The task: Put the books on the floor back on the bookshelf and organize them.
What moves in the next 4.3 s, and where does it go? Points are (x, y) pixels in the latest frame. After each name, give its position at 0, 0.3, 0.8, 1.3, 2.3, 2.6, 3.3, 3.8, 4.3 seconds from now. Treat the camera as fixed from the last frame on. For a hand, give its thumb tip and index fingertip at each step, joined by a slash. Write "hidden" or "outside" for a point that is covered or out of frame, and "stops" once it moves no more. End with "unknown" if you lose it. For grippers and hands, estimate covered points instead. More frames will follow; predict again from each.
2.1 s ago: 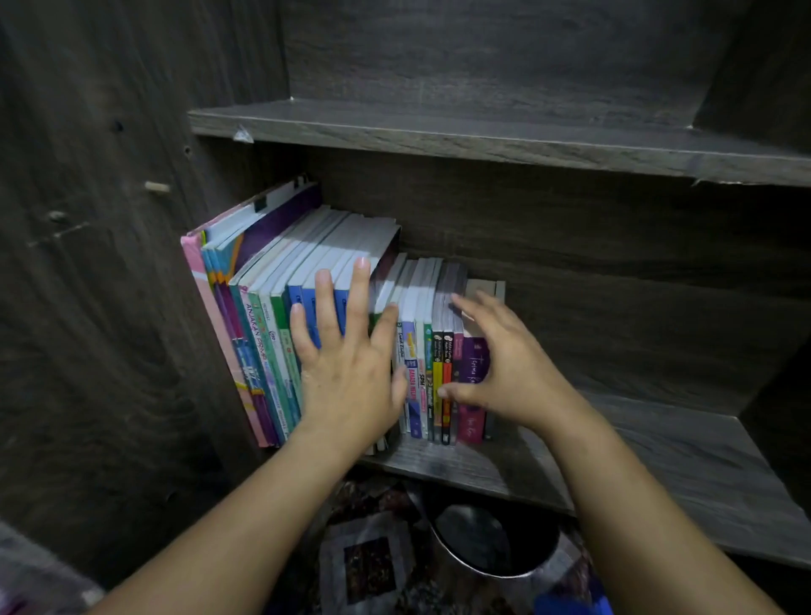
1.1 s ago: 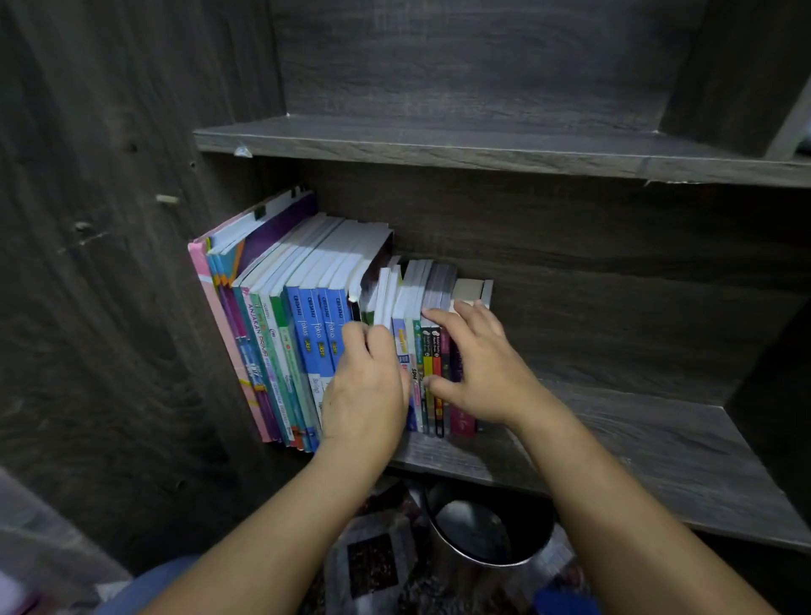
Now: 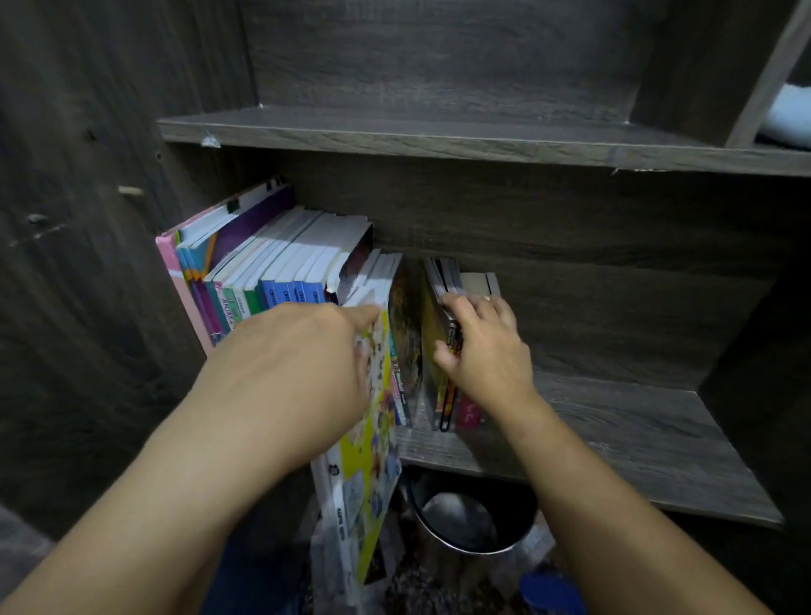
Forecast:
thin yellow book with white spine: (361, 450) (404, 372) (415, 357) (399, 356) stops
left hand: (363, 323)/(390, 268) (395, 300)/(404, 251) (406, 371)/(400, 294) (365, 364)/(329, 273) (375, 365)/(333, 269) (391, 366)/(338, 269) (376, 394)/(337, 297) (379, 389)/(335, 299) (336, 347)/(256, 289)
right hand: (439, 344)/(445, 301) (437, 342)/(445, 299) (462, 352)/(459, 280) (455, 396)/(503, 304) (404, 364)/(423, 277) (401, 363)/(410, 285) (391, 365)/(408, 287) (392, 353)/(394, 296) (399, 341)/(418, 285)

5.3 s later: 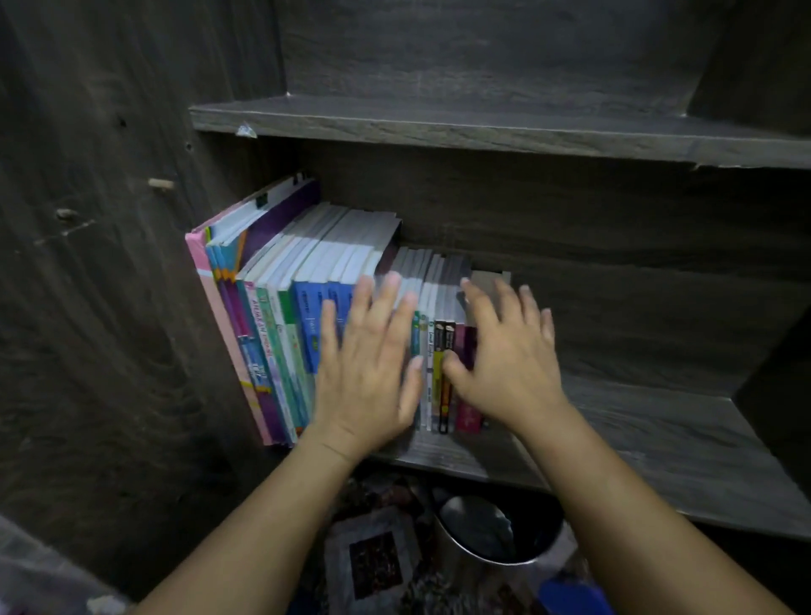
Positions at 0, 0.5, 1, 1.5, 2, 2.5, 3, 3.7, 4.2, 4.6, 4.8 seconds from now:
blue metal bookend: (574, 597) (574, 597) (574, 597) (556, 595) (573, 606) (708, 612) (590, 410) (539, 413) (526, 414) stops
left hand: (415, 349)/(400, 280) (514, 371)/(515, 316) (651, 493)/(645, 442) (630, 497)/(619, 461) (627, 499)/(620, 456) (644, 451)/(622, 381) (501, 337)/(472, 294) (514, 321)/(437, 272) (520, 320)/(443, 275) (540, 329)/(444, 305) (548, 316)/(455, 288)
right hand: (444, 354)/(467, 280) (594, 389)/(584, 319) (734, 573)/(721, 543) (641, 593)/(635, 582) outside/(663, 609) outside (721, 383)/(708, 368) (627, 400)/(638, 329) (619, 398)/(632, 332) (614, 388)/(626, 325) (604, 391)/(620, 325)

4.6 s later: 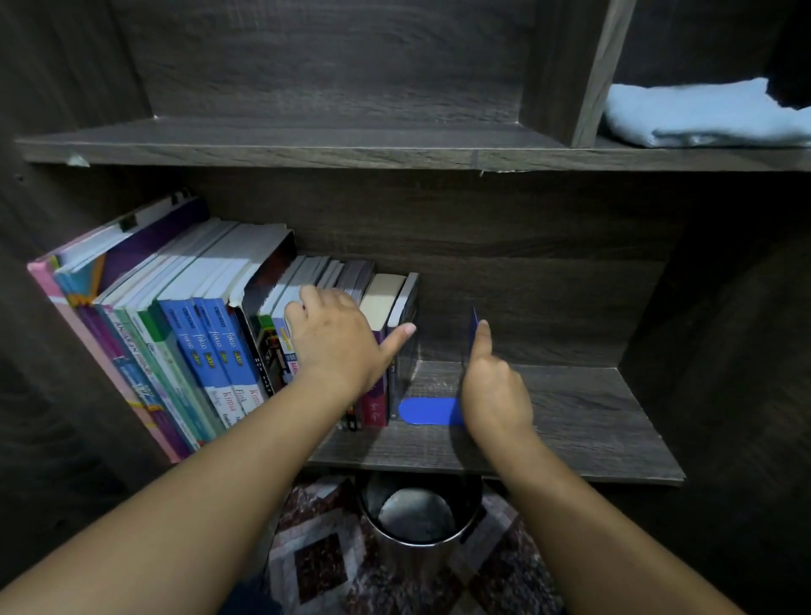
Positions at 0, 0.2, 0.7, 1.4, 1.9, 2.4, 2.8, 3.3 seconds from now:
blue metal bookend: (456, 402) (453, 402) (441, 404) (400, 331) (405, 368) (398, 374) hidden hidden
left hand: (410, 323)/(329, 309) (421, 311)/(342, 293) (407, 313)/(360, 294) (384, 296)/(352, 274) (348, 413)/(355, 312) (370, 406)/(351, 310) (327, 423)/(295, 305) (330, 390)/(245, 309)
right hand: (488, 370)/(496, 312) (481, 373)/(491, 313) (473, 381)/(478, 312) (402, 363)/(411, 305) (400, 399)/(407, 349) (390, 392)/(395, 339) (361, 383)/(394, 291) (347, 399)/(355, 301)

